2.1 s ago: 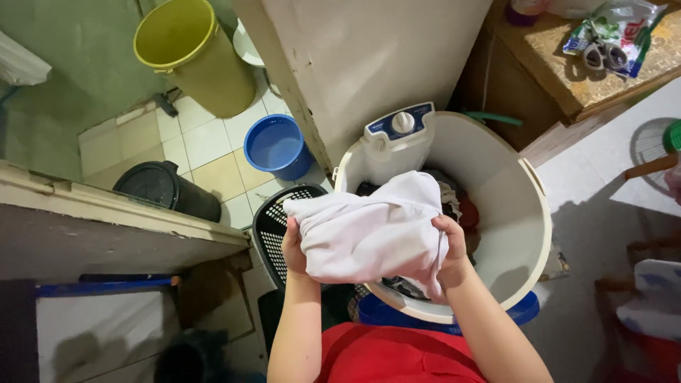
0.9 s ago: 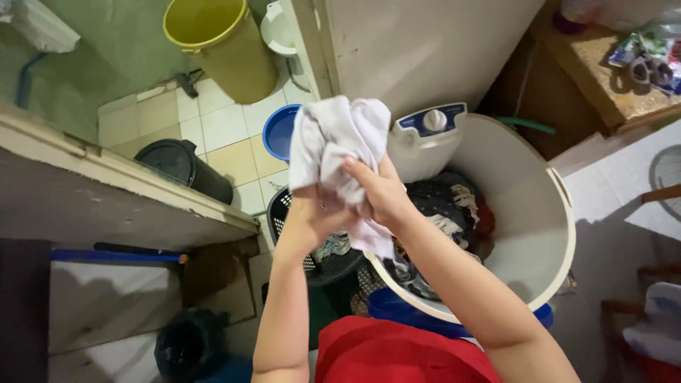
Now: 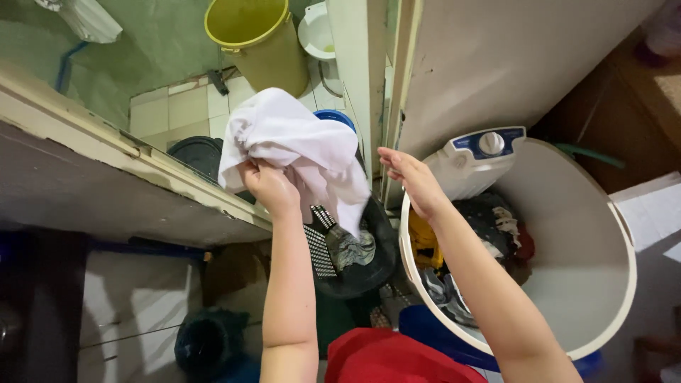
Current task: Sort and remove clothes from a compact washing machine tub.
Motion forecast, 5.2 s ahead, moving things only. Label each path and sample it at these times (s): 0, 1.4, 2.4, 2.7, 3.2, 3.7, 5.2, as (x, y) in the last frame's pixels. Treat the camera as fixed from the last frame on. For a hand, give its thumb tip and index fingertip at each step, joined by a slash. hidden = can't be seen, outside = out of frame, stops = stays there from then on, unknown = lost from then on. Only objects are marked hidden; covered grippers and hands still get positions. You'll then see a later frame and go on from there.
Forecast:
white garment: (296, 149) (312, 202) (332, 206) stops
off-white garment: (492, 250) (492, 250) (451, 253) (456, 256) (488, 257) (506, 251) (548, 229)
left hand: (256, 150)/(249, 135) (337, 184)/(340, 185) (443, 248)/(429, 227) (437, 249)/(434, 248) (486, 236)/(479, 238) (515, 221)/(513, 228) (438, 196)/(454, 188)
right hand: (396, 156)/(381, 150) (421, 197)/(407, 193) (530, 257)/(510, 252) (534, 254)/(514, 251) (489, 260)/(489, 246) (497, 255)/(504, 239) (675, 223)/(656, 210)

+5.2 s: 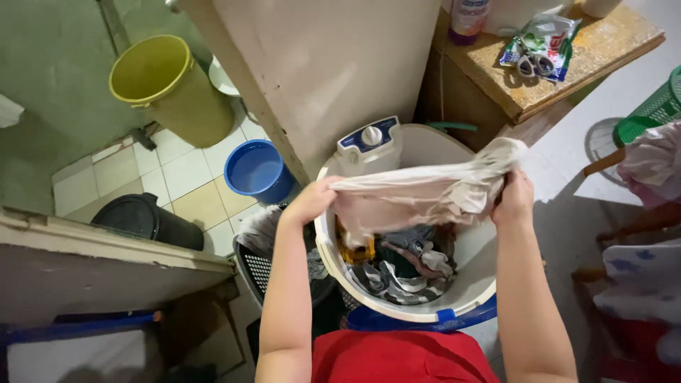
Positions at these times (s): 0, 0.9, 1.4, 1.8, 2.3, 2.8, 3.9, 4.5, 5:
off-white garment: (420, 195) (396, 184) (388, 179) (378, 202) (378, 209) (385, 196) (402, 229) (437, 218) (422, 207)
left hand: (333, 191)/(347, 181) (296, 179)/(301, 174) (365, 189)/(356, 156) (324, 148)/(329, 147) (321, 165)/(321, 173) (310, 156)/(314, 162) (390, 234)/(399, 231) (366, 199)/(368, 194) (354, 181)/(348, 172)
right hand: (514, 162)/(500, 155) (502, 135)/(473, 127) (442, 118)/(407, 117) (416, 195)/(406, 165) (452, 189)/(442, 185) (486, 183)/(490, 170) (423, 217)/(407, 204) (509, 229)/(488, 195) (505, 212)/(496, 207)

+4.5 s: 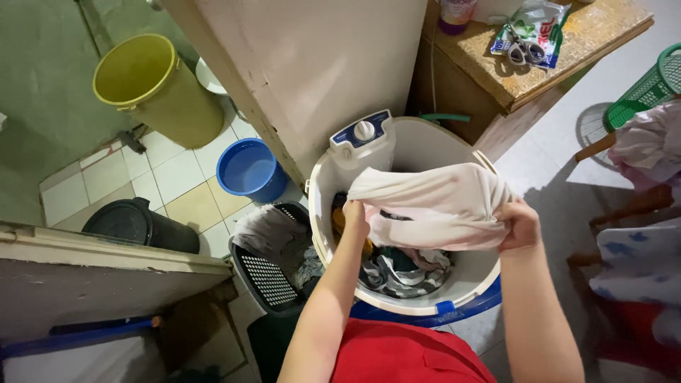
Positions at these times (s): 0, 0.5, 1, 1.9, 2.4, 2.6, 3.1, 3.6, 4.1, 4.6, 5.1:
off-white garment: (431, 207) (416, 197) (374, 215) (408, 225) (395, 204) (382, 200) (391, 198) (387, 213) (401, 194) (287, 202) (243, 226)
left hand: (360, 193)/(363, 187) (347, 174)/(341, 166) (363, 173)/(366, 179) (409, 195)/(414, 193) (390, 181)/(382, 143) (368, 172)/(357, 140) (387, 176)/(381, 138) (349, 188)/(347, 172) (395, 223)/(376, 196) (275, 193)/(261, 164) (245, 226)/(235, 219)
right hand: (501, 215)/(480, 182) (498, 199)/(490, 194) (390, 244)/(389, 224) (415, 222)/(421, 191) (424, 207)/(423, 199) (416, 206)/(420, 195) (424, 197)/(415, 198) (429, 183)/(421, 189) (441, 171)/(436, 162) (369, 198)/(362, 183) (325, 224)/(318, 209)

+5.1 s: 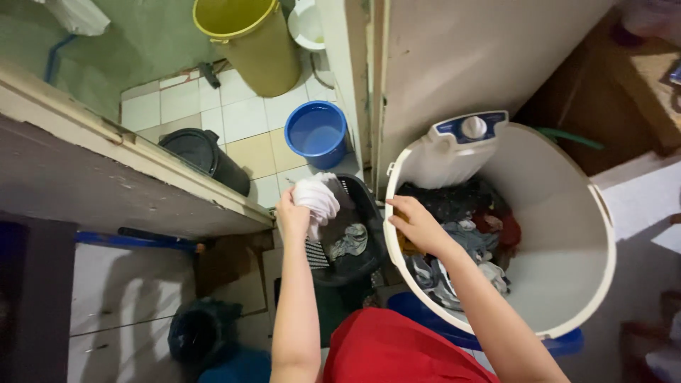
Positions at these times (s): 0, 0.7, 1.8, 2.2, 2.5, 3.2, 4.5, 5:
off-white garment: (317, 200) (325, 199) (326, 186) stops
white sock: (493, 276) (493, 276) (493, 276) (488, 271) (503, 243) (503, 241) (457, 222) (461, 212)
small pink cloth: (470, 256) (470, 256) (470, 256) (470, 256) (470, 256) hidden (441, 228) (446, 235)
left hand: (304, 197)/(296, 186) (306, 170)/(300, 168) (451, 274)/(448, 274) (458, 280)/(455, 273) (476, 246)/(464, 252) (488, 229)/(490, 241) (437, 225)/(436, 233) (455, 228)/(463, 230)
right hand: (391, 221)/(387, 203) (413, 207)/(402, 200) (511, 257)/(495, 250) (521, 262)/(505, 254) (513, 263)/(504, 256) (458, 278)/(456, 270) (451, 266)/(451, 254) (426, 254)/(423, 253)

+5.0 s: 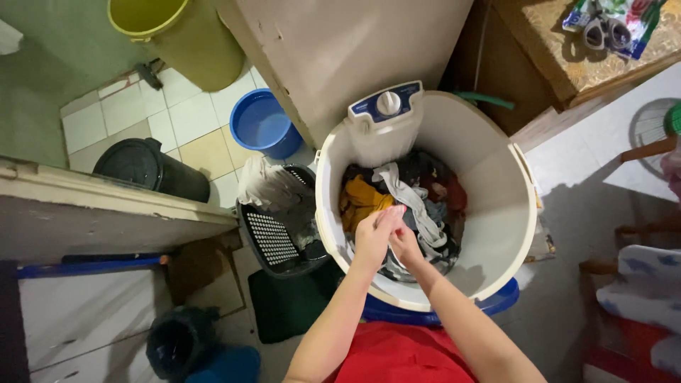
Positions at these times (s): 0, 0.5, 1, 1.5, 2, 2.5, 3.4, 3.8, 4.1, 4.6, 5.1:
small pink cloth: (395, 216) (444, 248) (422, 235) (442, 231) (442, 231) hidden hidden hidden hidden hidden hidden
mustard yellow garment with black trim: (363, 202) (356, 206) (358, 213) (374, 230) (378, 241) (411, 224) (416, 191) (415, 206) (412, 210) (427, 211) (442, 199)
left hand: (392, 211)/(403, 211) (388, 217)/(369, 195) (383, 223)/(373, 216) (388, 257)/(384, 251) (392, 269)/(389, 263) (428, 240)/(423, 236) (370, 158)/(362, 152) (395, 159)/(392, 158) (383, 151)/(379, 152) (392, 216)/(391, 197) (380, 180)/(383, 178)
right hand: (388, 234)/(387, 233) (418, 232)/(416, 239) (428, 236)/(424, 238) (409, 230)/(409, 228) (393, 237)/(387, 236) (438, 223)/(435, 210) (491, 158)/(498, 169) (413, 216)/(465, 169) (454, 199)/(445, 191) (454, 184)/(450, 185) (483, 158)/(489, 167)

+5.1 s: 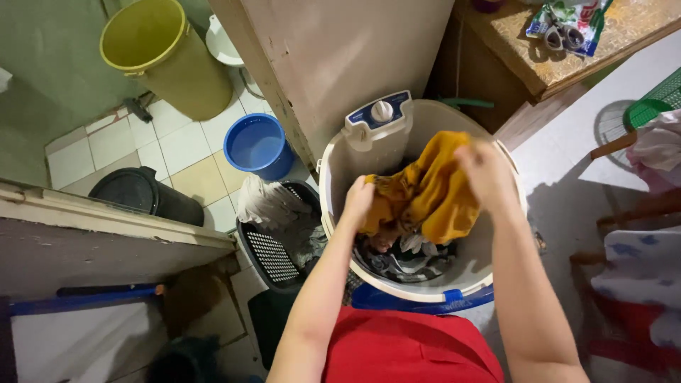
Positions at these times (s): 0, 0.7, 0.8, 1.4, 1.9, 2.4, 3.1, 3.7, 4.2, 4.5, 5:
mustard yellow garment with black trim: (428, 195) (412, 216) (415, 217) (414, 223) (417, 224) (443, 219) (437, 209) (413, 212) (413, 236) (412, 228) (412, 228)
left hand: (369, 183)/(372, 181) (384, 212)/(395, 192) (391, 226)/(398, 212) (403, 191)/(403, 192) (412, 224)/(412, 208) (394, 166)/(397, 163) (392, 186)/(399, 180) (405, 181)/(415, 168) (407, 226)/(412, 232) (413, 217)/(419, 220) (401, 199)/(394, 188)
right hand: (460, 151)/(466, 159) (445, 196)/(440, 199) (451, 196)/(445, 198) (417, 219)/(413, 210) (435, 224)/(429, 197) (492, 223)/(488, 189) (505, 200)/(511, 174) (431, 229)/(428, 207) (427, 233)/(420, 221) (435, 243)/(423, 220) (443, 246)/(434, 221)

